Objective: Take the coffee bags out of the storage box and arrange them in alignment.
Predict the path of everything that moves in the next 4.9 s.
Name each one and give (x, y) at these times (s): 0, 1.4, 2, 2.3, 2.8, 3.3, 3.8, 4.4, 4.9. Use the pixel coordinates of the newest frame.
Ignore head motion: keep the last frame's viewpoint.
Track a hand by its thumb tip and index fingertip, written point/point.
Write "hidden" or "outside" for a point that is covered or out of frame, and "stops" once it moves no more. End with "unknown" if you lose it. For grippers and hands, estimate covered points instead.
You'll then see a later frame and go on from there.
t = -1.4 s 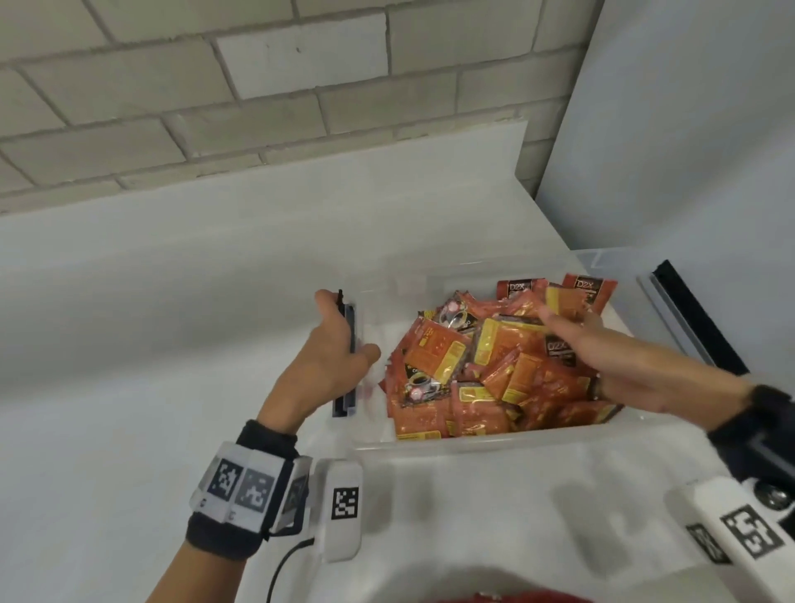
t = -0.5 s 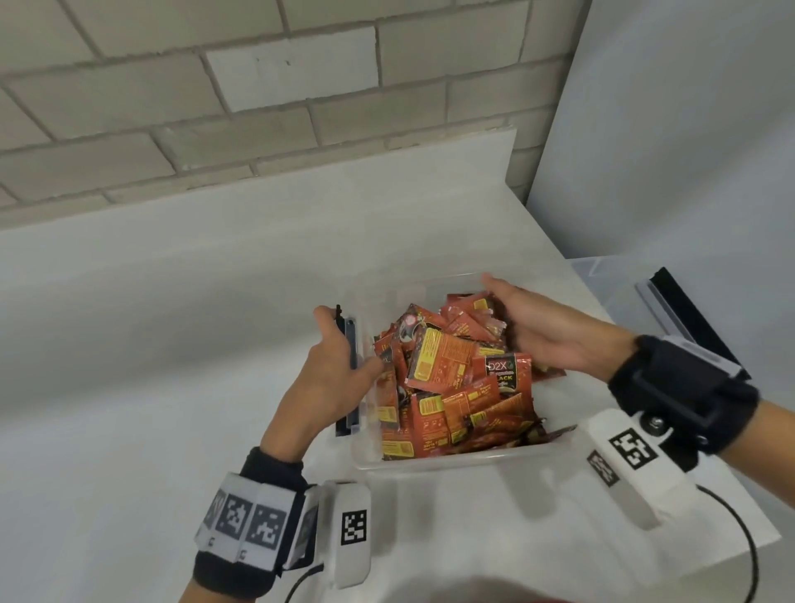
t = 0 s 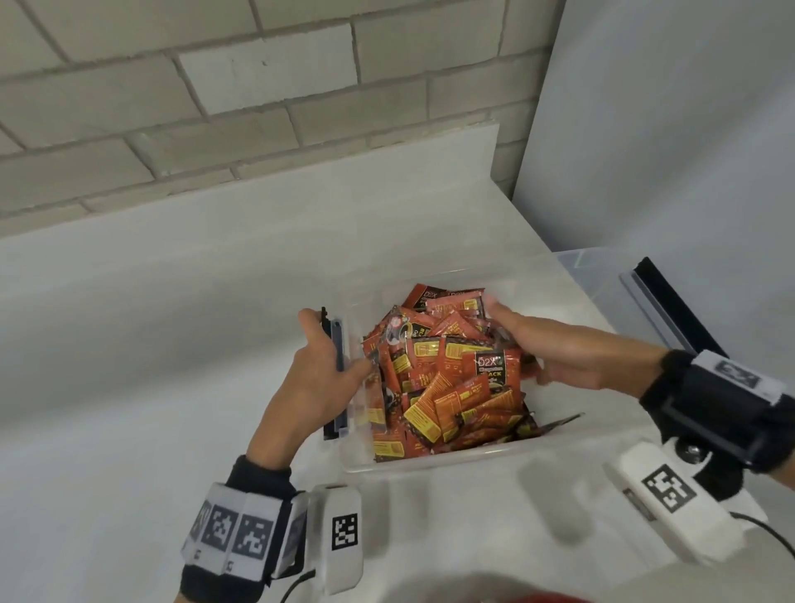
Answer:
pile of orange coffee bags: (447, 379) (439, 380) (434, 376) (430, 380) (426, 377) (419, 377) (418, 383) (423, 425) (423, 425)
left hand: (370, 352)/(336, 326) (368, 351)/(335, 324) (372, 348)/(336, 324) (370, 348)/(336, 324) (372, 347)/(337, 321) (370, 347)/(344, 326) (366, 348)/(337, 329) (331, 363)/(302, 320) (394, 475)/(393, 431)
right hand: (481, 297)/(462, 334) (440, 301)/(459, 291) (424, 319)/(426, 301) (440, 259)/(435, 279) (428, 262)/(428, 303) (443, 334)/(415, 410) (439, 333)/(410, 394) (444, 478)/(436, 439) (420, 484)/(417, 430)

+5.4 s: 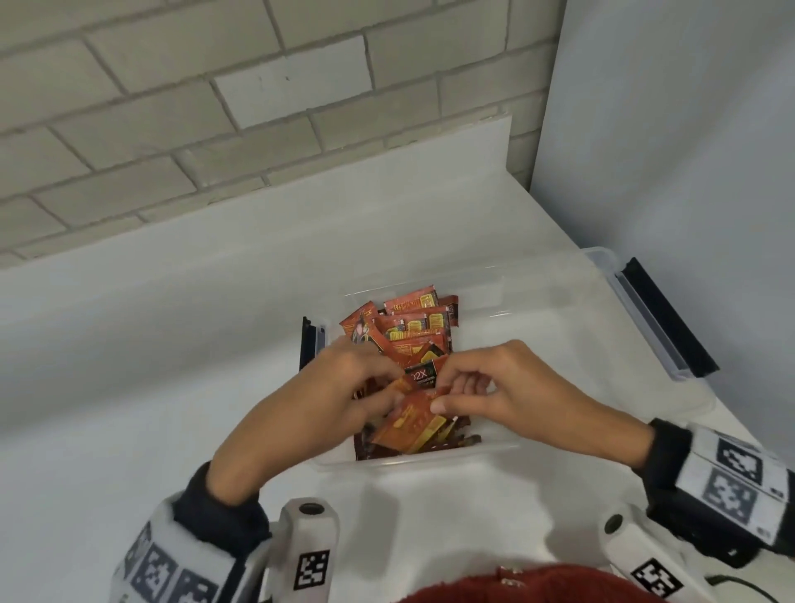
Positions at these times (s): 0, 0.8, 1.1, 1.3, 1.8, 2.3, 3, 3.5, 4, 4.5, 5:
small stack of orange coffee bags: (415, 423) (536, 261) (553, 254) (555, 253) (537, 256) (532, 251) (523, 251) (525, 248) (537, 237) (542, 245) (550, 252)
left hand: (409, 390)/(413, 389) (550, 249)/(519, 233) (562, 234)/(537, 232) (568, 252)/(570, 245) (523, 254)/(536, 236) (500, 216)/(523, 224) (509, 237)/(519, 225) (500, 232)/(505, 218) (492, 201)/(525, 208) (534, 264)/(531, 195) (517, 215)/(561, 230)
right hand: (429, 408)/(435, 399) (550, 241)/(538, 221) (560, 237)/(564, 200) (570, 234)/(564, 217) (555, 252)/(569, 222) (553, 262)/(567, 236) (545, 257)/(554, 241) (558, 261)/(562, 247) (564, 243)/(548, 230) (565, 245)/(549, 230) (552, 246)/(532, 232)

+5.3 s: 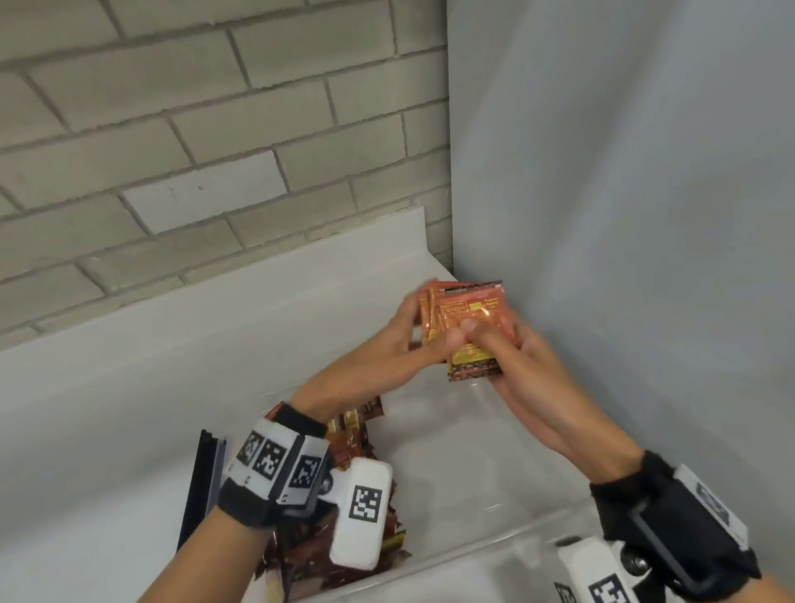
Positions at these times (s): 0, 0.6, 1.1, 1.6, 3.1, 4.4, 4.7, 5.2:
small stack of orange coffee bags: (470, 326) (505, 345) (529, 370) (524, 380) (553, 375) (567, 354) (563, 355) (560, 357)
orange coffee bag: hidden hidden hidden hidden (493, 352) (469, 369) (471, 385) (477, 381)
left hand: (465, 331)/(450, 282) (516, 394)/(534, 269) (550, 436)/(557, 335) (554, 433)/(558, 348) (482, 347)/(489, 323) (452, 354)/(474, 358) (446, 371)/(472, 377) (460, 377)/(472, 374)
right hand: (462, 321)/(451, 300) (485, 370)/(499, 348) (482, 360)/(478, 334) (487, 391)/(465, 371) (521, 336)/(488, 324) (554, 314)/(551, 299) (554, 320)/(543, 300) (550, 320)/(543, 303)

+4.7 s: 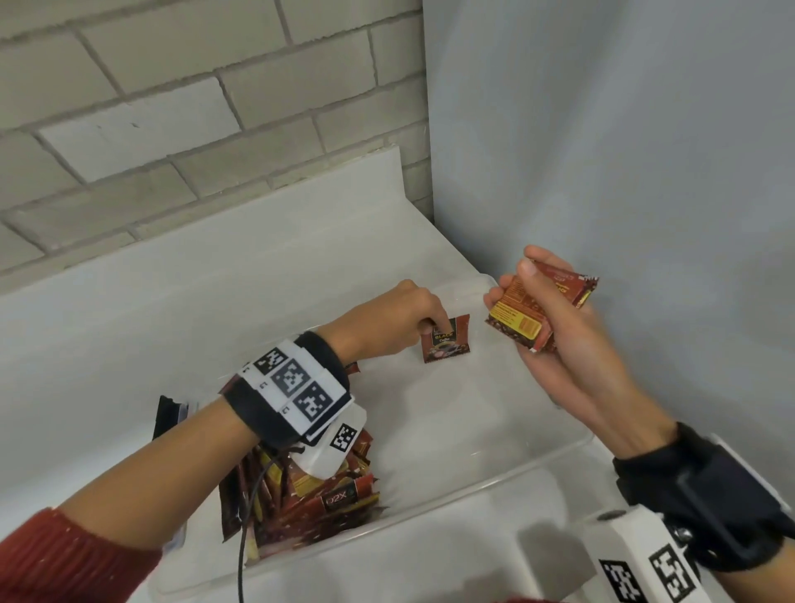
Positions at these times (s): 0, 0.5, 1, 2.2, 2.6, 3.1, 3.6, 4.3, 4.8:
small stack of orange coffee bags: (540, 305) (538, 306) (534, 308) (512, 323) (531, 324) (550, 304) (556, 298) stops
orange coffee bag: hidden hidden hidden (482, 290) (475, 309) (472, 305) (456, 339) (458, 335) (459, 330)
left hand: (421, 324)/(449, 330) (436, 330)/(449, 327) (433, 320)/(441, 321) (470, 295)/(469, 278) (450, 281)/(483, 279) (445, 306)/(456, 296) (438, 327)/(460, 337) (450, 322)/(452, 324) (451, 318)/(452, 314)
right hand: (532, 267)/(522, 246) (528, 266)/(521, 249) (530, 268)/(516, 250) (551, 253)/(460, 278) (497, 306)/(470, 277) (527, 265)/(520, 245) (570, 248)/(548, 253) (573, 248)/(542, 249) (571, 248)/(541, 250)

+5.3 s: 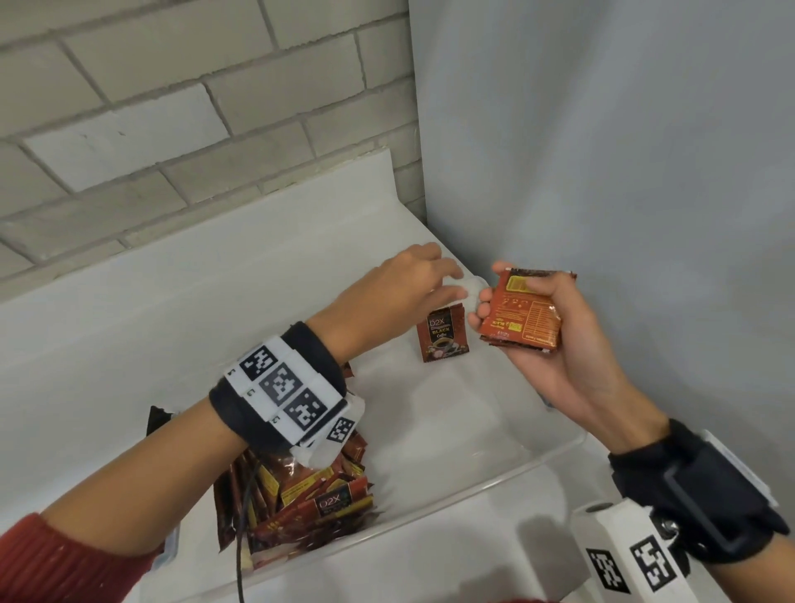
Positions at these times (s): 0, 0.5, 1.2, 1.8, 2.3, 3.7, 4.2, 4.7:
small stack of orange coffee bags: (524, 310) (529, 312) (516, 325) (517, 321) (536, 310) (529, 311) (526, 316) (508, 324)
orange coffee bag: hidden (492, 313) (488, 313) (461, 324) (443, 337) (448, 337) (441, 337) (441, 337)
orange coffee bag: hidden hidden hidden hidden hidden hidden (506, 306) (466, 294)
left hand: (462, 288)/(459, 276) (482, 321)/(478, 280) (459, 314)/(484, 293) (448, 302)/(461, 288) (432, 323)/(453, 325) (446, 316)/(456, 315) (491, 297)/(487, 289) (451, 286)/(462, 272)
right hand: (521, 277)/(492, 262) (503, 278)/(477, 267) (517, 268)/(478, 269) (476, 323)/(471, 271) (518, 271)/(512, 251) (508, 297)/(501, 259) (494, 293)/(489, 259) (544, 263)/(477, 262)

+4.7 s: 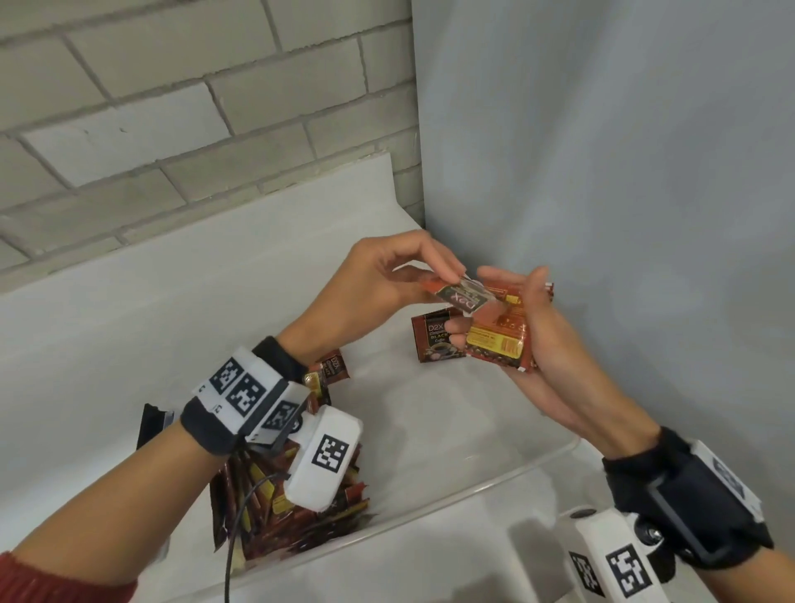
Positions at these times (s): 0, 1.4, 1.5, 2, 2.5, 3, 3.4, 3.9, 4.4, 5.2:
small stack of orange coffee bags: (504, 328) (541, 308) (541, 308) (536, 308) (529, 315) (512, 325) (506, 339) (522, 326) (525, 317) (540, 310)
orange coffee bag: (465, 296) (446, 339) (444, 338) (444, 335) (453, 340) (445, 338) (445, 338) (445, 338) (445, 338) hidden
orange coffee bag: hidden hidden hidden hidden hidden (494, 311) (482, 291) (461, 328) (456, 319) (447, 344)
left hand: (449, 289)/(460, 275) (439, 340)/(454, 336) (436, 337)/(453, 334) (442, 328)/(440, 330) (431, 339)/(432, 344) (466, 290)/(475, 270) (468, 309)/(480, 275) (442, 291)/(471, 296) (448, 312)/(461, 283) (441, 339)/(463, 341)
right hand: (541, 268)/(475, 266) (512, 276)/(513, 251) (510, 278)/(512, 252) (508, 280)/(509, 252) (511, 301)/(500, 268) (485, 296)/(470, 273) (541, 277)/(464, 278) (482, 308)/(458, 288) (483, 312)/(472, 270) (531, 264)/(508, 256)

